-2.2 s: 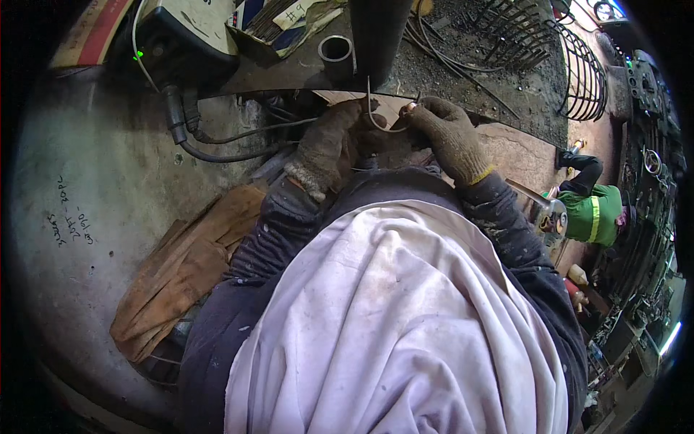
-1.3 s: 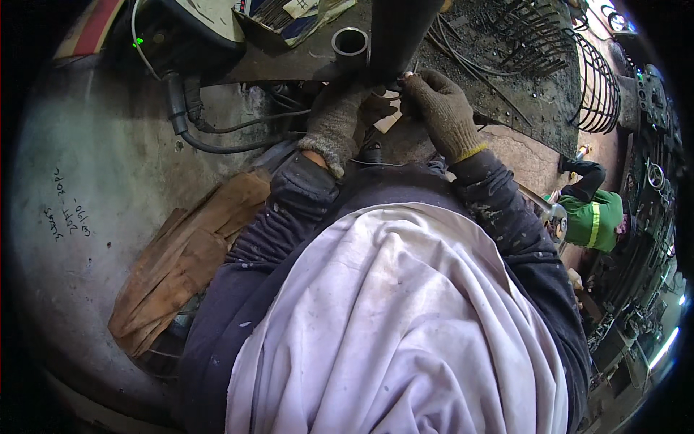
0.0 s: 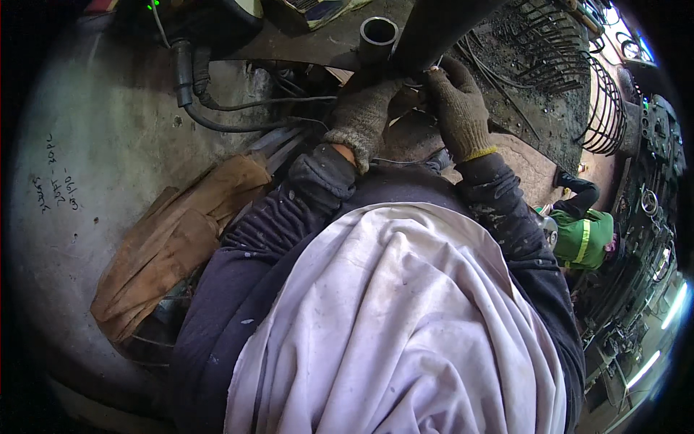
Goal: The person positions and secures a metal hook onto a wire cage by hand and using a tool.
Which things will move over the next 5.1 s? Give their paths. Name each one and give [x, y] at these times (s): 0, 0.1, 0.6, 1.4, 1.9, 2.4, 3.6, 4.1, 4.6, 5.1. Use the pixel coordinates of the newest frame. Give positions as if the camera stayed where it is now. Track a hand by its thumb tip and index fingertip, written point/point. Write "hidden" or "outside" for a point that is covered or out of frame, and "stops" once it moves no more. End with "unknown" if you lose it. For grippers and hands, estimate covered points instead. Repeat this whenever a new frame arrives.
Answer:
U-shaped metal wire hook: [413, 86] [413, 87] [414, 87] [417, 88] [399, 86] hidden [410, 84] [403, 84] [406, 98] [399, 118]
left hand: [399, 93]/[402, 80] [397, 89]/[399, 79] [403, 88]/[345, 44] [404, 96]/[383, 42] [401, 98]/[379, 60] [419, 104]/[404, 70] [414, 95]/[401, 70] [401, 99]/[387, 85] [394, 92]/[397, 94] [386, 112]/[394, 110]
right hand: [433, 70]/[430, 63] [430, 71]/[427, 61] [430, 73]/[425, 64] [453, 64]/[443, 55] [460, 38]/[429, 20] [452, 21]/[413, 5] [447, 43]/[430, 11] [429, 60]/[421, 55] [423, 82]/[422, 68] [426, 103]/[425, 82]

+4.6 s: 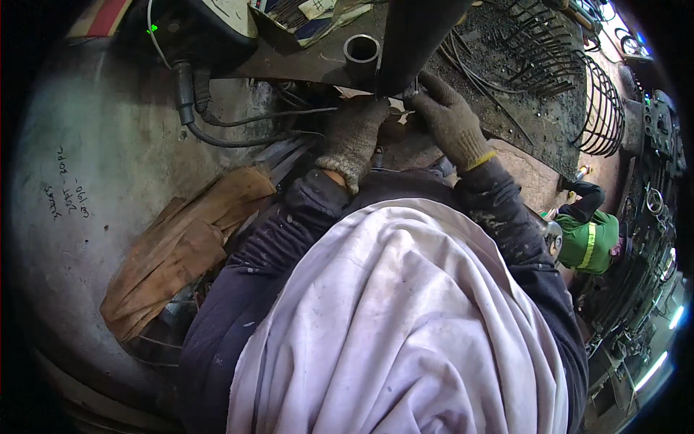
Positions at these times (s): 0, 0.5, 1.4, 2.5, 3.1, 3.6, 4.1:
U-shaped metal wire hook: [397, 110] [389, 130] [455, 168] [545, 139] [512, 121] [517, 167] [451, 147]
left hand: [385, 104]/[389, 105] [377, 124]/[385, 122] [437, 136]/[446, 98] [503, 167]/[508, 155] [466, 144]/[480, 141] [472, 173]/[478, 204] [428, 132]/[421, 109]
right hand: [412, 93]/[412, 78] [414, 114]/[415, 93] [497, 167]/[509, 116] [539, 189]/[520, 172] [515, 167]/[493, 152] [532, 208]/[499, 205] [468, 173]/[455, 153]

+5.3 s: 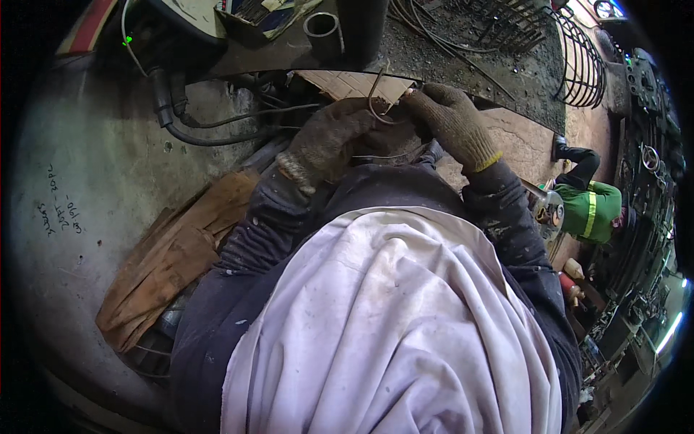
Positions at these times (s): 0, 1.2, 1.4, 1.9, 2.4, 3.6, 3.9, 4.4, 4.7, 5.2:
U-shaped metal wire hook: [382, 120] [368, 74] [369, 72] [375, 67] [375, 69] [375, 68] [376, 67] hidden hidden hidden
left hand: [367, 108]/[387, 109] [355, 67]/[366, 68] [357, 75]/[365, 71] [354, 86]/[362, 71] [361, 84]/[367, 64] [361, 84]/[370, 67] [362, 87]/[370, 67] [369, 89]/[374, 65] [372, 88]/[377, 69] [356, 70]/[369, 64]
right hand: [407, 96]/[405, 109] [383, 57]/[375, 65] [383, 57]/[379, 68] [387, 53]/[380, 57] [388, 58]/[384, 63] [386, 57]/[382, 59] [388, 57]/[383, 60] [391, 50]/[384, 39] [393, 57]/[379, 43] [394, 51]/[387, 52]

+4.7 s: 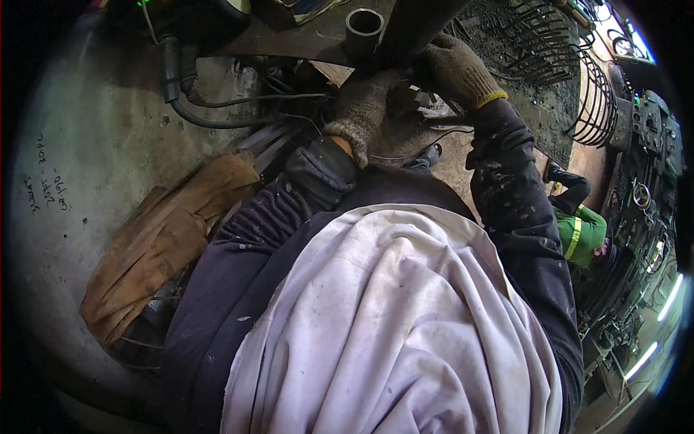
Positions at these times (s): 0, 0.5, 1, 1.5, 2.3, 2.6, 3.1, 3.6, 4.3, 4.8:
U-shaped metal wire hook: hidden hidden [395, 73] [401, 93] [402, 117] [408, 128] [407, 124] [416, 137] [414, 134] [406, 128]
left hand: [394, 92]/[401, 74] [382, 73]/[396, 68] [384, 67]/[387, 62] [383, 76]/[400, 74] [407, 130]/[399, 114] [360, 86]/[363, 80] [381, 96]/[387, 77] [403, 100]/[415, 75] [390, 96]/[408, 70] [382, 98]/[390, 76]
right hand: [421, 65]/[409, 49] [422, 60]/[414, 58] [419, 62]/[417, 66] [421, 85]/[416, 78] [415, 108]/[407, 99] [443, 99]/[422, 97] [439, 93]/[418, 89] [453, 98]/[430, 86] [462, 100]/[445, 76] [440, 103]/[431, 82]

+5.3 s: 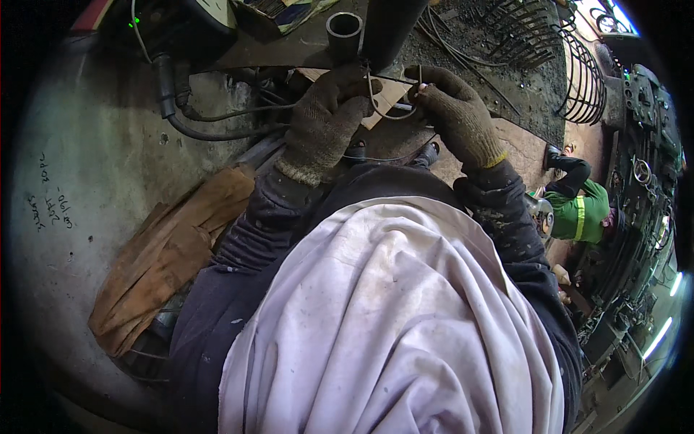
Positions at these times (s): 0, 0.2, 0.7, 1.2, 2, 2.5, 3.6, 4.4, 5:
U-shaped metal wire hook: [394, 118] [394, 119] [401, 120] [417, 68] [433, 72] [402, 124] [380, 81] [390, 70] [389, 70]
left hand: [369, 101]/[365, 74] [365, 99]/[364, 71] [374, 101]/[376, 77] [393, 95]/[396, 91] [402, 112]/[412, 87] [375, 114]/[386, 103] [366, 84]/[372, 74] [383, 74]/[363, 61] [379, 78]/[352, 39]
right hand: [421, 89]/[412, 75] [422, 88]/[412, 75] [431, 91]/[419, 70] [442, 109]/[424, 106] [458, 115]/[437, 113] [433, 105]/[417, 92] [396, 70]/[397, 60] [403, 54]/[401, 51] [403, 55]/[402, 48]

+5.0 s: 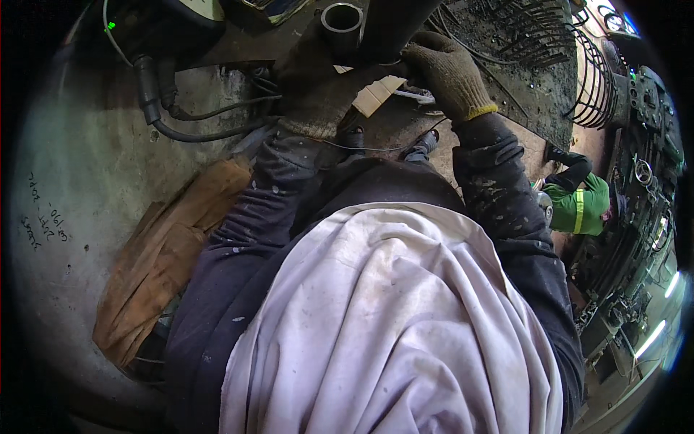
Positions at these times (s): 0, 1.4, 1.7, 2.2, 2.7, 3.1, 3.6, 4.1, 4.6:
U-shaped metal wire hook: [390, 64] hidden hidden hidden hidden hidden [380, 66] [381, 69] [392, 116]
left hand: [380, 73]/[350, 30] [353, 70]/[347, 36] [361, 82]/[352, 45] [365, 79]/[354, 40] [358, 103]/[350, 56] [377, 78]/[350, 28] [382, 69]/[354, 31] [372, 72]/[376, 67] [367, 101]/[374, 89]
right hand: [406, 48]/[405, 39] [440, 17]/outside [453, 12]/outside [378, 73]/[404, 33] [404, 14]/outside [402, 23]/[398, 5] [398, 42]/[398, 34] [395, 47]/[392, 38] [420, 93]/[415, 63]

